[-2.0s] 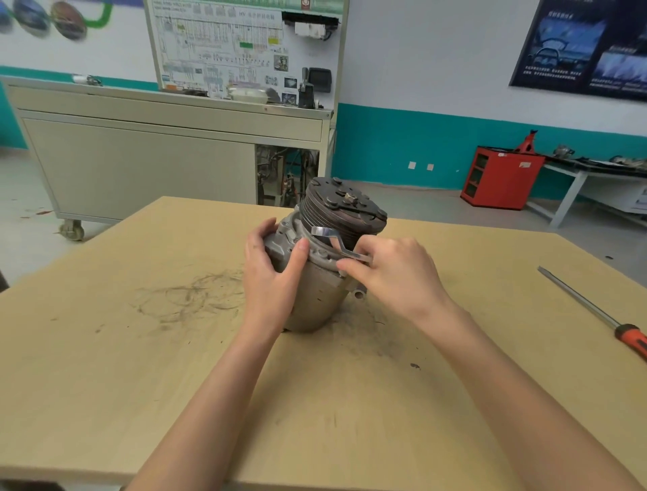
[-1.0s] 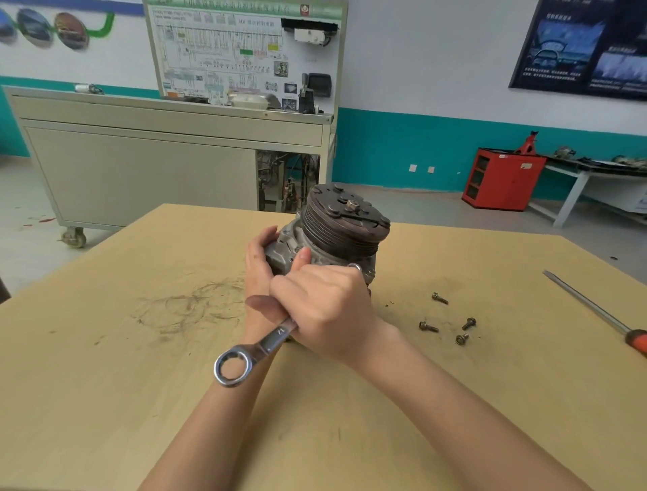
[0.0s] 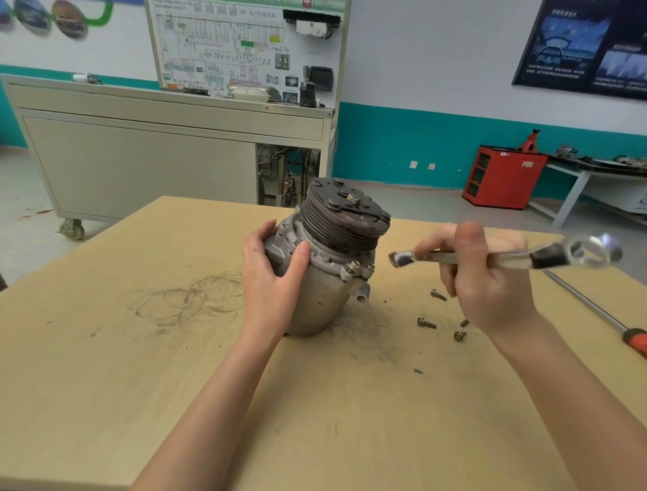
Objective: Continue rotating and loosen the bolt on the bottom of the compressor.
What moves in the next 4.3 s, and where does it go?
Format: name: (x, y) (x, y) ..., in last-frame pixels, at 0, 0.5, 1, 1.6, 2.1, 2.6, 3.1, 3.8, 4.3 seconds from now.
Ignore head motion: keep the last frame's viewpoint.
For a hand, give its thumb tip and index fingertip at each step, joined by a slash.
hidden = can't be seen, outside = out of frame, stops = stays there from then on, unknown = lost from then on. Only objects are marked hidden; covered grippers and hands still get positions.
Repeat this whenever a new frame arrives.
silver offset ring wrench: (495, 259) (411, 314) (408, 325) (429, 249) (390, 326) (413, 259) (410, 322) (442, 303) (468, 252)
right hand: (470, 213)/(408, 247) (372, 255)/(375, 280) (374, 271)/(364, 280) (411, 230)/(394, 241) (354, 276)/(362, 278) (395, 248)/(378, 248) (374, 274)/(365, 273) (397, 274)/(380, 265) (420, 229)/(398, 239)

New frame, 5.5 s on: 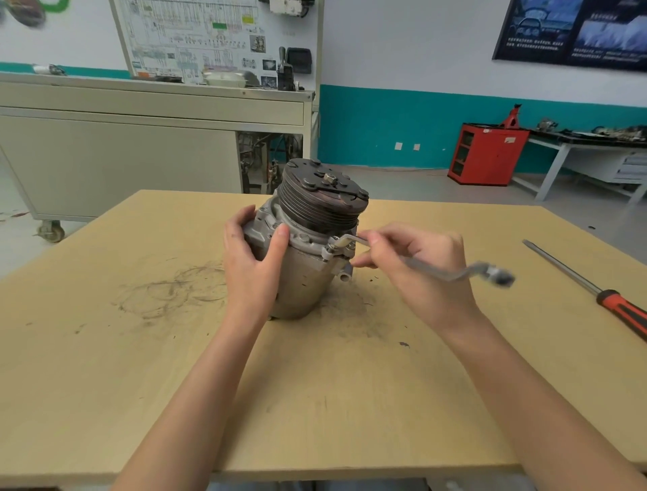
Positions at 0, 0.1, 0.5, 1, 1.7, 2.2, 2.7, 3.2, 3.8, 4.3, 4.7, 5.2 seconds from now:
silver offset ring wrench: (420, 265) (395, 292) (417, 256) (389, 297) (399, 237) (448, 254) (346, 237) (456, 260) (446, 259) (463, 257) (401, 323) (385, 314)
short hex bolt: (333, 246) (333, 246) (332, 244) (331, 246) (333, 244) (333, 245) (332, 245) (443, 280) (400, 285) stops
left hand: (281, 225)/(255, 204) (281, 225)/(255, 204) (282, 226)/(255, 204) (281, 226)/(255, 206) (280, 226)/(256, 205) (280, 226)/(255, 204) (282, 225)/(256, 205) (280, 225)/(255, 205) (340, 247)/(271, 190) (300, 244)/(261, 170) (292, 239)/(260, 169) (291, 238)/(264, 173)
right hand: (369, 233)/(355, 246) (357, 247)/(351, 255) (381, 240)/(366, 232) (355, 240)/(358, 256) (373, 226)/(365, 224) (407, 199)/(382, 220) (324, 230)/(335, 231) (444, 273)/(456, 286) (441, 256)/(451, 277) (468, 228)/(422, 258) (366, 293)/(362, 278) (355, 283)/(351, 262)

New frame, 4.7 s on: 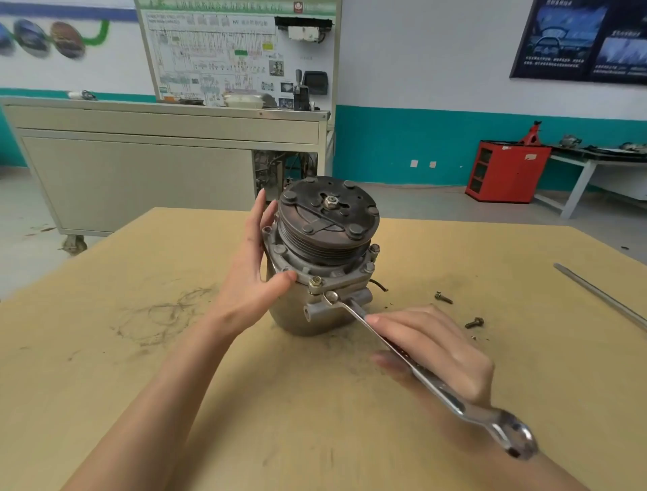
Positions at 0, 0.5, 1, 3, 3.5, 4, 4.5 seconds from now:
silver offset ring wrench: (420, 372) (401, 360) (307, 371) (301, 383) (426, 271) (289, 365) (399, 284)
left hand: (297, 266)/(266, 189) (296, 264)/(269, 194) (294, 265)/(270, 199) (316, 271)/(273, 199) (308, 257)/(266, 194) (309, 266)/(268, 198) (310, 272)/(266, 197)
right hand: (378, 333)/(374, 313) (365, 324)/(361, 295) (276, 311)/(318, 301) (287, 351)/(290, 338) (439, 259)/(407, 266) (275, 340)/(304, 317) (403, 283)/(385, 276)

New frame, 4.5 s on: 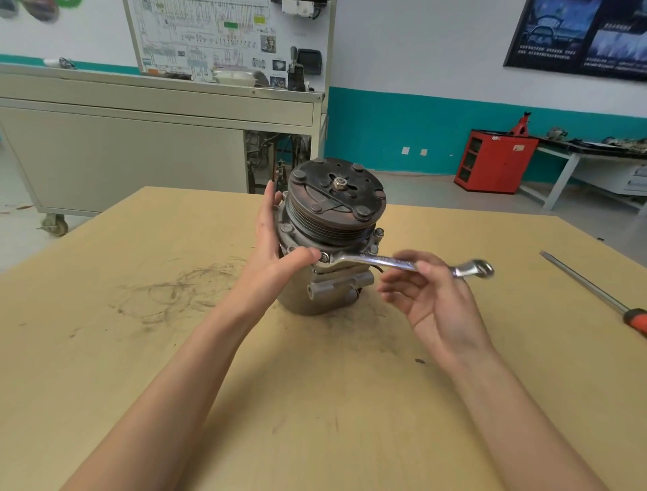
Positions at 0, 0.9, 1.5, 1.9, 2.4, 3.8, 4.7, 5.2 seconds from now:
silver offset ring wrench: (404, 265) (400, 323) (389, 310) (348, 344) (432, 270) (336, 357) (356, 343) (338, 357)
left hand: (319, 252)/(273, 177) (321, 253)/(273, 179) (298, 234)/(272, 184) (294, 237)/(271, 187) (303, 241)/(272, 192) stops
right hand: (407, 264)/(393, 257) (383, 305)/(360, 298) (351, 269)/(358, 262) (325, 303)/(335, 286) (392, 257)/(381, 255) (309, 316)/(328, 289) (331, 291)/(340, 276) (323, 308)/(329, 293)

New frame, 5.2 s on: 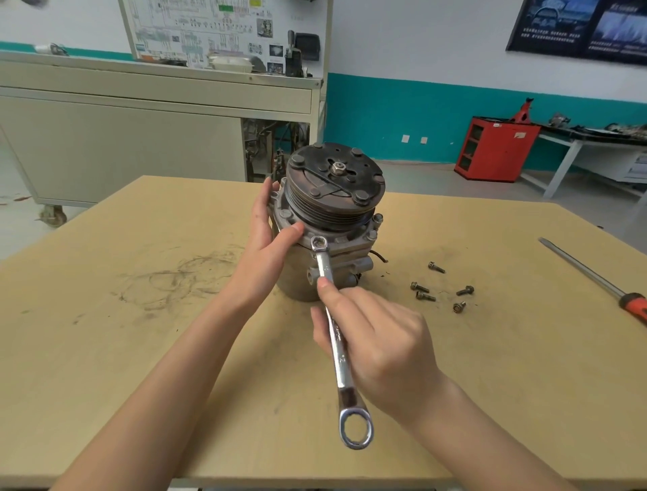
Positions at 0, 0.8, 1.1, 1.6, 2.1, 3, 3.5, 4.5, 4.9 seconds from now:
silver offset ring wrench: (337, 339) (402, 237) (399, 298) (368, 331) (368, 332) (422, 283) (353, 331) (426, 238) (352, 326)
right hand: (322, 292)/(328, 277) (382, 235)/(369, 224) (365, 258)/(357, 246) (328, 279)/(336, 266) (340, 280)/(336, 272) (379, 255)/(345, 243) (335, 276)/(318, 264) (390, 216)/(363, 220) (326, 270)/(335, 260)

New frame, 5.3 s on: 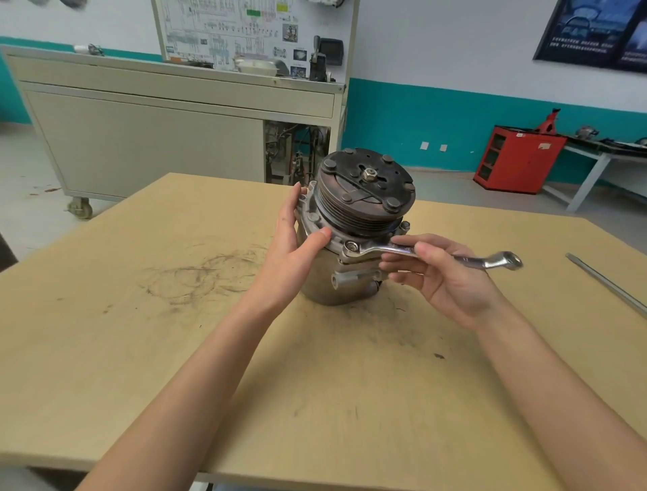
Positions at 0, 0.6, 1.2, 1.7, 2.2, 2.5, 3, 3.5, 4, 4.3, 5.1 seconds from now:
silver offset ring wrench: (433, 255) (362, 274) (496, 186) (476, 269) (463, 274) (554, 230) (462, 265) (418, 325) (363, 315) (338, 334) (482, 238)
short hex bolt: (351, 248) (348, 250) (439, 206) (468, 284) (461, 291) (461, 291) (461, 291) (461, 291) (461, 291) (461, 291) hidden
left hand: (330, 227)/(300, 182) (327, 228)/(302, 180) (325, 228)/(300, 182) (307, 218)/(283, 171) (295, 207)/(285, 186) (301, 198)/(305, 185) (345, 240)/(308, 188) stops
right hand: (406, 244)/(388, 237) (337, 260)/(354, 253) (442, 197)/(454, 203) (475, 275)/(477, 287) (465, 269)/(473, 285) (587, 187)/(490, 220) (408, 236)/(394, 239) (392, 274)/(389, 253) (329, 273)/(358, 254) (327, 285)/(346, 265) (422, 214)/(401, 229)

